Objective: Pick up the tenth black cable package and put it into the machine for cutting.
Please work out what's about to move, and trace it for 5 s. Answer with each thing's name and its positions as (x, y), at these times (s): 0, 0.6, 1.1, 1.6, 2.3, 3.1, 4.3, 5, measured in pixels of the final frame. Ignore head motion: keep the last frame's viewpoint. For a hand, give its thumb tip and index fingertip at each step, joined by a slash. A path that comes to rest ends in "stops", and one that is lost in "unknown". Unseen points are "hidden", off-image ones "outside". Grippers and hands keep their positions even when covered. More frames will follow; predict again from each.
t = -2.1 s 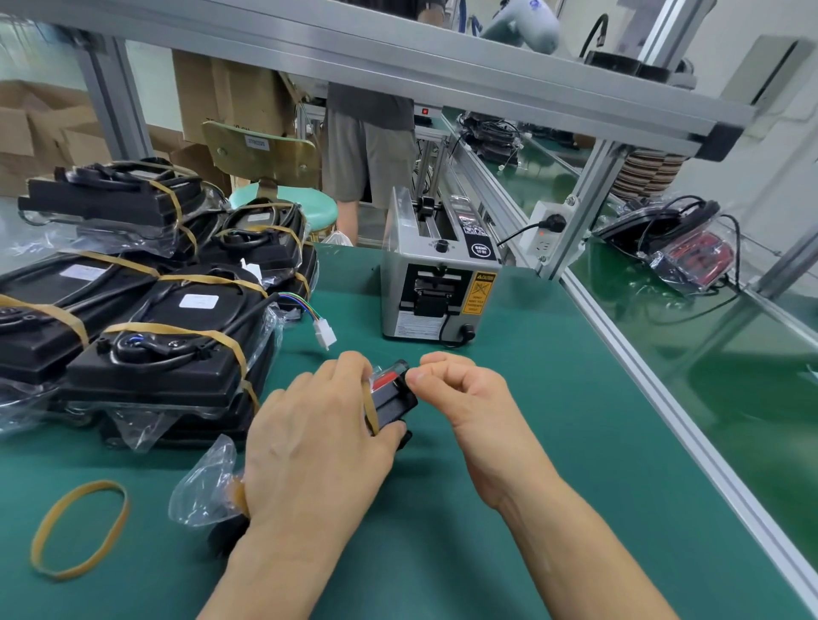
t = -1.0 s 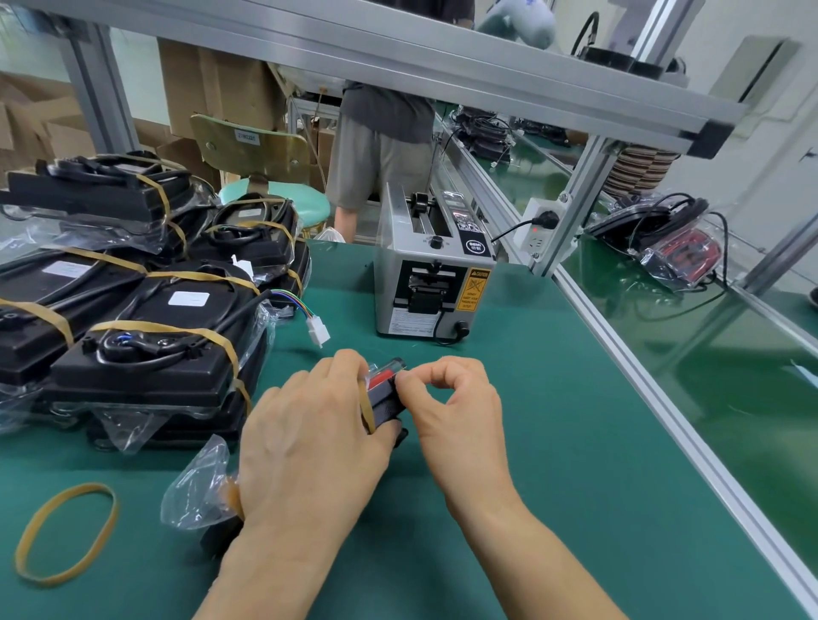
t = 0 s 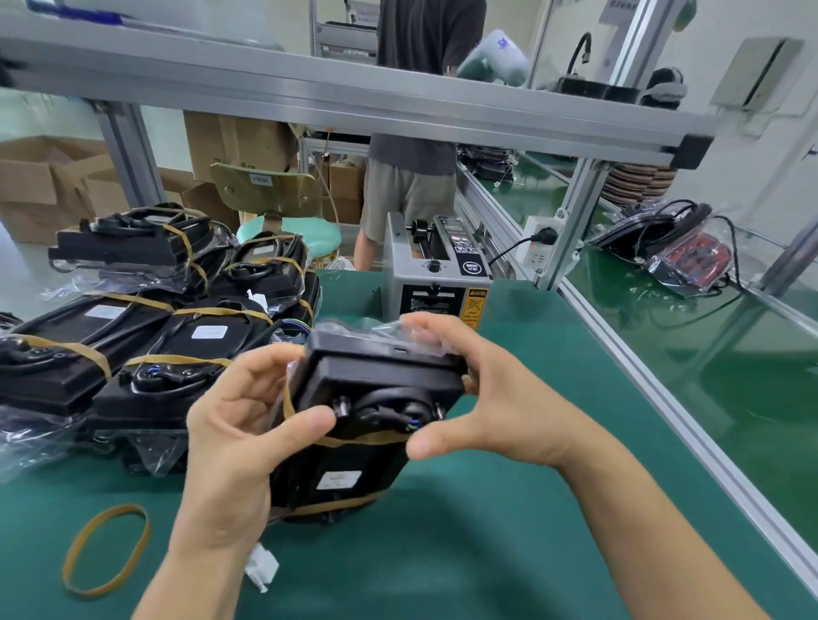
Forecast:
black cable package with rubber bands: (362, 422) (345, 395) (358, 402) (362, 385) (360, 376) (372, 385) stops
left hand: (348, 442)/(321, 361) (346, 425)/(325, 341) (357, 454)/(351, 338) (388, 442)/(361, 367) (389, 417)/(361, 342) (400, 418)/(377, 357) (402, 417)/(384, 355) (407, 419)/(383, 358)
right hand: (406, 451)/(395, 329) (371, 329)/(372, 355) (361, 347)/(372, 350) (446, 313)/(441, 311) (413, 303)/(411, 313) (392, 368)/(391, 378) (403, 369)/(390, 373) (396, 370)/(388, 386)

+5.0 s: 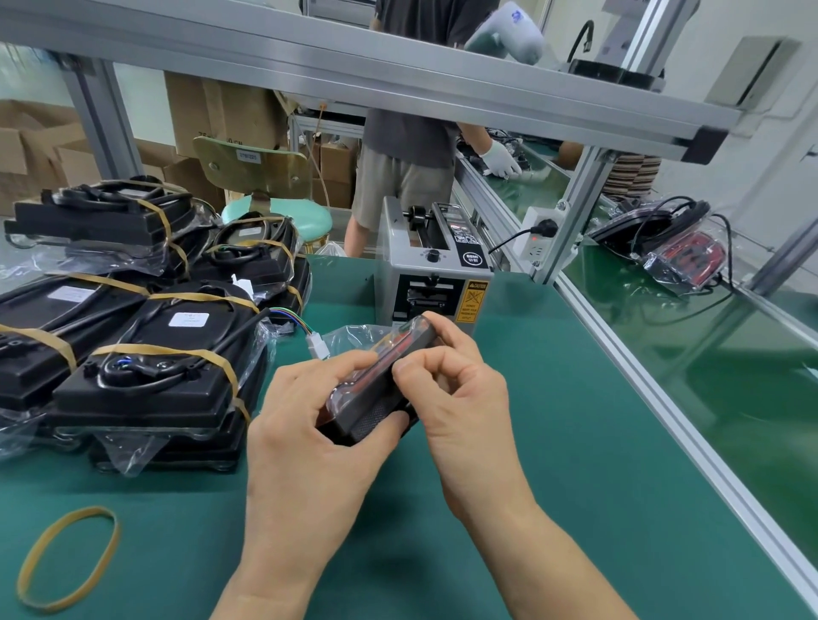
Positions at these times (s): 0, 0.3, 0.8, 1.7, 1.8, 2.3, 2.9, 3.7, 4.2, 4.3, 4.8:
black cable package with rubber bands: (371, 386) (372, 386) (376, 388) (372, 391) (369, 391) (376, 406) (357, 412) (352, 412) (338, 428) stops
left hand: (406, 422)/(383, 357) (408, 427)/(382, 359) (409, 427)/(384, 359) (405, 430)/(380, 358) (403, 431)/(379, 358) (309, 475)/(298, 384) (349, 466)/(321, 401) (353, 469)/(327, 403) (366, 461)/(331, 406) stops
right hand: (395, 369)/(387, 387) (394, 375)/(389, 394) (396, 378)/(399, 380) (399, 368)/(407, 341) (400, 365)/(411, 333) (421, 429)/(406, 358) (430, 377)/(402, 330) (427, 291)/(440, 300) (345, 423)/(341, 436) (342, 423)/(338, 436) (335, 422)/(330, 435)

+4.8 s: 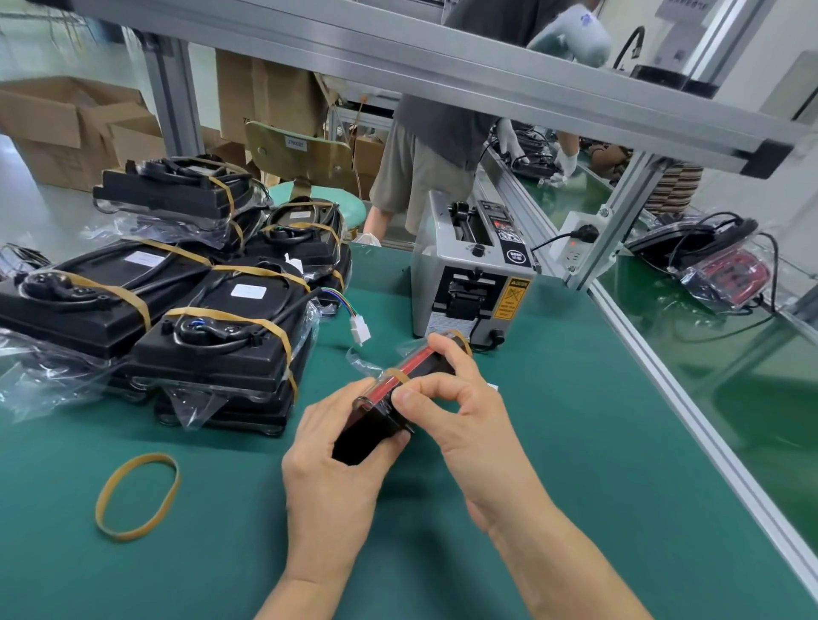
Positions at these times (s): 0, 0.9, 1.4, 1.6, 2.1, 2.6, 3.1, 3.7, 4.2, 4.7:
black cable package with rubber bands: (386, 403) (386, 406) (386, 408) (387, 408) (390, 406) (395, 401) (420, 377) (422, 384) stops
left hand: (409, 439)/(383, 379) (407, 440)/(382, 380) (406, 445)/(391, 386) (407, 444)/(390, 387) (405, 442)/(385, 380) (398, 444)/(377, 384) (422, 427)/(413, 371) (415, 463)/(419, 387) (418, 425)/(412, 368) (426, 426)/(432, 367)
right hand: (388, 396)/(386, 407) (391, 396)/(390, 412) (392, 406)/(393, 418) (395, 409)/(393, 404) (393, 396)/(411, 366) (412, 400)/(431, 350) (462, 336)/(449, 332) (479, 286)/(478, 290) (473, 287)/(482, 293) (452, 346)/(452, 360)

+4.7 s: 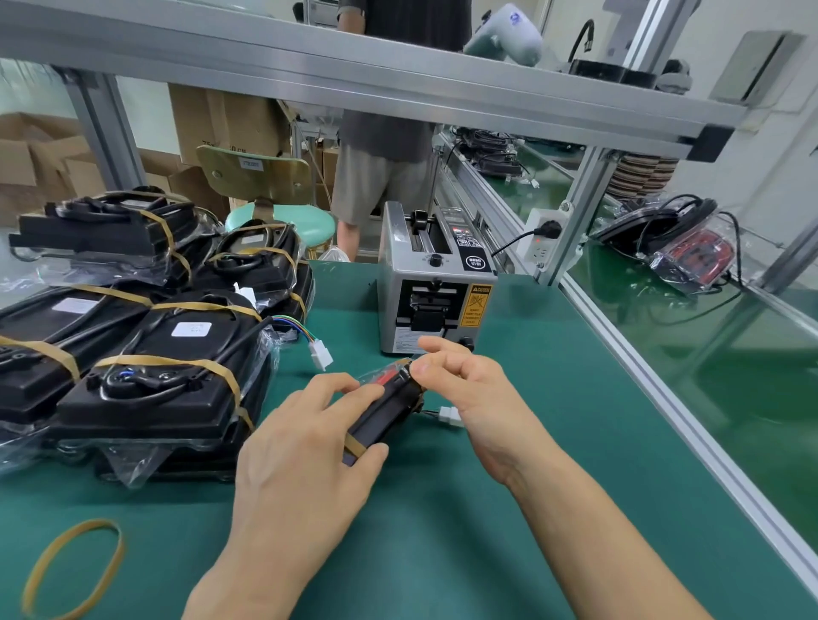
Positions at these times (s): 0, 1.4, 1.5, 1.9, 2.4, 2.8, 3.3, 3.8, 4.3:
black cable package with rubber bands: (374, 415) (373, 419) (373, 420) (370, 423) (370, 431) (399, 498) (386, 514) hidden hidden
left hand: (384, 457)/(386, 393) (381, 464)/(385, 399) (381, 465)/(385, 399) (380, 467)/(385, 403) (376, 481)/(368, 419) (352, 570)/(365, 437) (314, 582)/(357, 506) unknown
right hand: (406, 367)/(405, 384) (398, 385)/(398, 387) (405, 385)/(411, 364) (391, 381)/(406, 362) (444, 407)/(471, 361) outside/(547, 437) (433, 556)/(427, 466) unknown

